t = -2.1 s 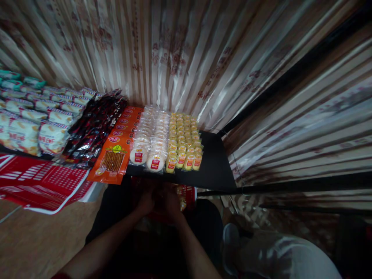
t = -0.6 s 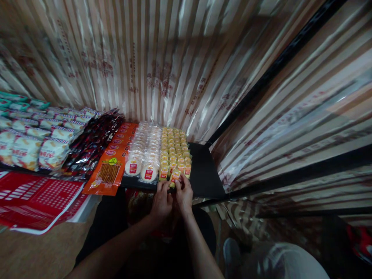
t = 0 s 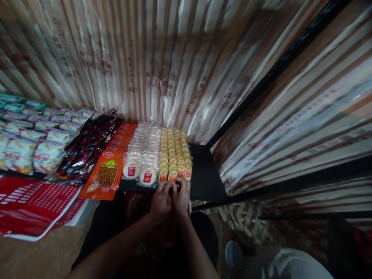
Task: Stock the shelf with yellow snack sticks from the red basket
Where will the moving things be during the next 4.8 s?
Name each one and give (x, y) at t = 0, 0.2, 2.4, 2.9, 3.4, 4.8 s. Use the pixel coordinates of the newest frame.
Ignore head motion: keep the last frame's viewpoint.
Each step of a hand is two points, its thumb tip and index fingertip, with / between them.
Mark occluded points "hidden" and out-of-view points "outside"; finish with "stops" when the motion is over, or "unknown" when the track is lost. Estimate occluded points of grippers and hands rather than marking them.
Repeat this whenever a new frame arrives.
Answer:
yellow snack packet: hidden hidden hidden hidden (153, 211) (183, 188)
left hand: (168, 196)/(173, 183) (168, 195)/(173, 182) (150, 209)/(154, 205) (144, 209)/(148, 209) (149, 209)/(147, 210) (179, 193)/(180, 185)
right hand: (176, 183)/(176, 180) (176, 183)/(176, 180) (152, 207)/(149, 201) (156, 208)/(160, 198) (158, 216)/(154, 201) (181, 197)/(187, 188)

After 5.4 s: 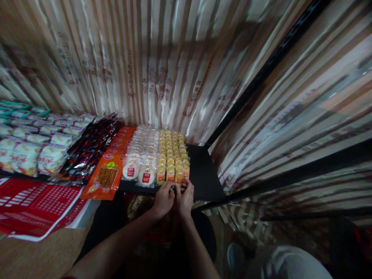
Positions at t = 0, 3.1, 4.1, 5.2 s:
yellow snack packet: hidden (157, 208) (189, 181) (186, 178)
left hand: (170, 191)/(177, 186) (148, 215)/(150, 204) (179, 201)/(182, 192) (177, 200)/(180, 195)

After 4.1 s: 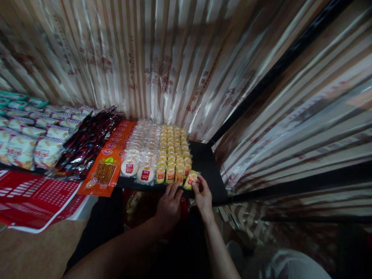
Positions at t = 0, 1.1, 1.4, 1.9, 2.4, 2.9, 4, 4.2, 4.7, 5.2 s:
left hand: (179, 201)/(182, 192) (176, 199)/(180, 194) (178, 198)/(180, 194) (185, 203)/(188, 191) (183, 194)/(189, 184) (184, 193)/(188, 180) (185, 191)/(188, 179) stops
right hand: (193, 182)/(196, 175) (191, 178)/(194, 172) (188, 179)/(193, 171) (199, 176)/(199, 170) (199, 167)/(196, 161) (199, 158)/(194, 153) (199, 147)/(189, 143) (199, 144)/(189, 141) (198, 135)/(189, 133) unknown

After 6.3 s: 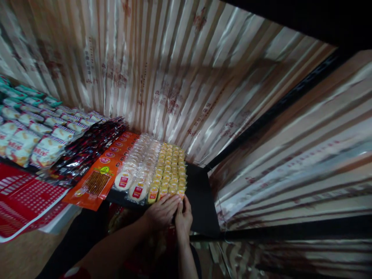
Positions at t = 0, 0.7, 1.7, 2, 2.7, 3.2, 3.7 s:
yellow snack packet: hidden hidden hidden hidden hidden (138, 222) (183, 196)
left hand: (173, 215)/(180, 204) (155, 206)/(160, 200) (126, 225)/(129, 218) unknown
right hand: (181, 201)/(183, 195) (172, 203)/(176, 198) (138, 231)/(137, 221) unknown

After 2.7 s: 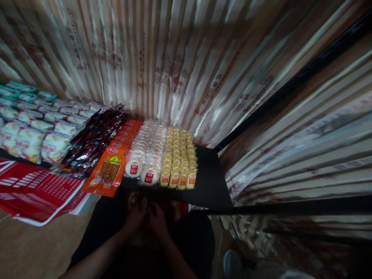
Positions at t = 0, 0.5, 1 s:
yellow snack packet: hidden (154, 205) (196, 178)
left hand: (147, 206)/(147, 202) (152, 218)/(154, 205) (191, 181)/(191, 173)
right hand: (150, 209)/(147, 205) (155, 212)/(160, 200) (197, 185)/(198, 177)

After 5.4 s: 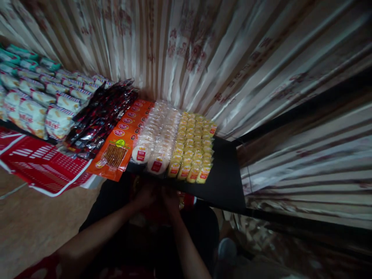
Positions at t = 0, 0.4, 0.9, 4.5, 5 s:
yellow snack packet: hidden (159, 208) (168, 201) (220, 133) (220, 133)
left hand: (157, 193)/(160, 185) (156, 207)/(160, 199) (162, 202)/(169, 196) unknown

